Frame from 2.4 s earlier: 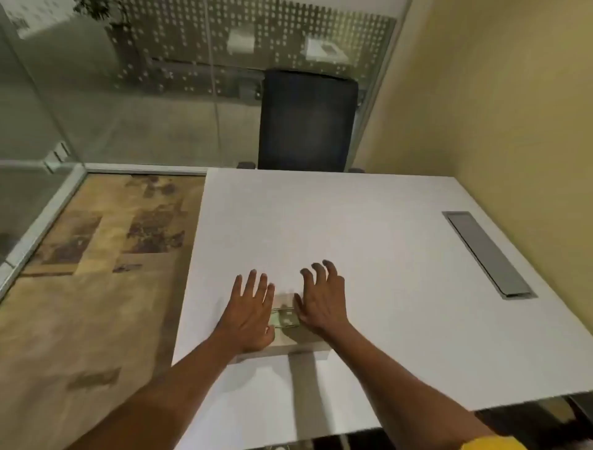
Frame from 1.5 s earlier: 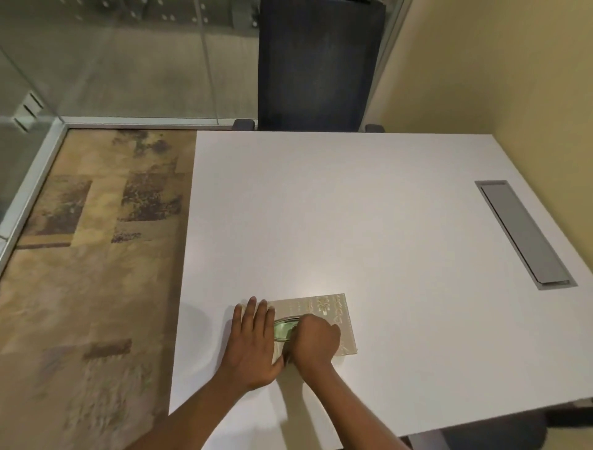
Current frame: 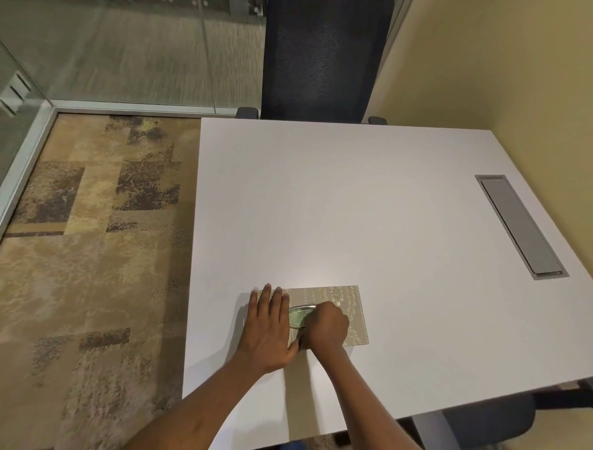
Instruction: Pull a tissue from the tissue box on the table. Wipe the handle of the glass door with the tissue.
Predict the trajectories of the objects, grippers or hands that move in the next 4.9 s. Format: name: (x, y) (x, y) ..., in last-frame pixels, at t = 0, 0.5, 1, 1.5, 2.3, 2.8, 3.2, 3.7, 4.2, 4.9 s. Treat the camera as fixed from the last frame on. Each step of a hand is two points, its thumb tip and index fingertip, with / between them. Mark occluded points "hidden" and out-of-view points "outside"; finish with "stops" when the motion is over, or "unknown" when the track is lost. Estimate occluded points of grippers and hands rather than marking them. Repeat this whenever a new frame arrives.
white paper tissue: hidden (312, 313) (316, 313) (140, 398) hidden hidden hidden hidden hidden hidden
left hand: (299, 339)/(279, 301) (301, 333)/(284, 303) (307, 296)/(308, 298) (86, 360)/(91, 384) unknown
right hand: (317, 320)/(312, 325) (321, 314)/(338, 320) (328, 305)/(340, 318) (115, 383)/(116, 362) unknown

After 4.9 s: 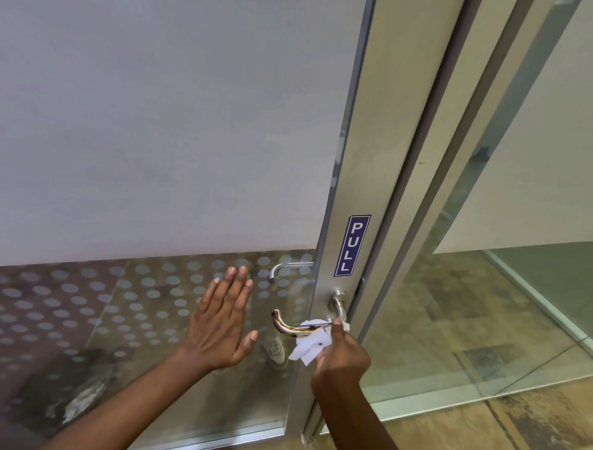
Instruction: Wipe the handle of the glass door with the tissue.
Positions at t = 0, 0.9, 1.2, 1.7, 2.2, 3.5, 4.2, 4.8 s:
white paper tissue: (312, 341) (294, 321) (261, 305) (268, 326) (317, 335) (313, 343) (268, 345) (362, 303)
left hand: (257, 320)/(247, 272) (236, 320)/(243, 276) (240, 322)/(242, 275) (245, 321)/(244, 274) (248, 321)/(244, 274) (256, 320)/(244, 277) stops
right hand: (334, 321)/(314, 329) (301, 308)/(294, 317) (261, 319)/(261, 304) (275, 342)/(273, 327) (327, 339)/(317, 328) (306, 336)/(304, 323) (269, 337)/(264, 337) (356, 311)/(356, 294)

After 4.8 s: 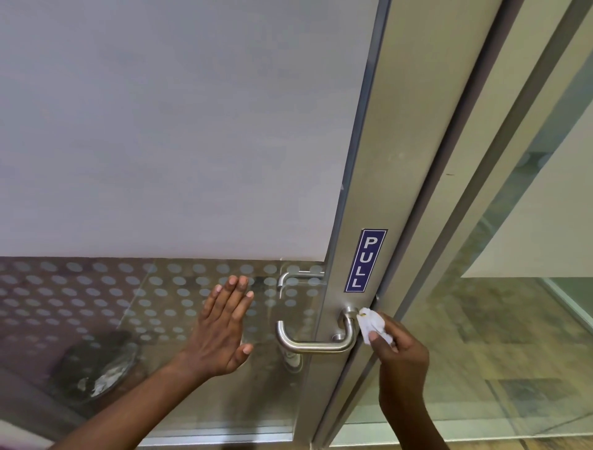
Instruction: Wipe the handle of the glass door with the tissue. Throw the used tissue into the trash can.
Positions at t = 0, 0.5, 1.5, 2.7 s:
white paper tissue: (372, 326) (356, 346) (50, 398) hidden
left hand: (257, 328)/(252, 279) (259, 330)/(253, 280) (48, 409)/(43, 379) outside
right hand: (366, 333)/(367, 314) (358, 341)/(346, 344) (44, 410)/(40, 401) outside

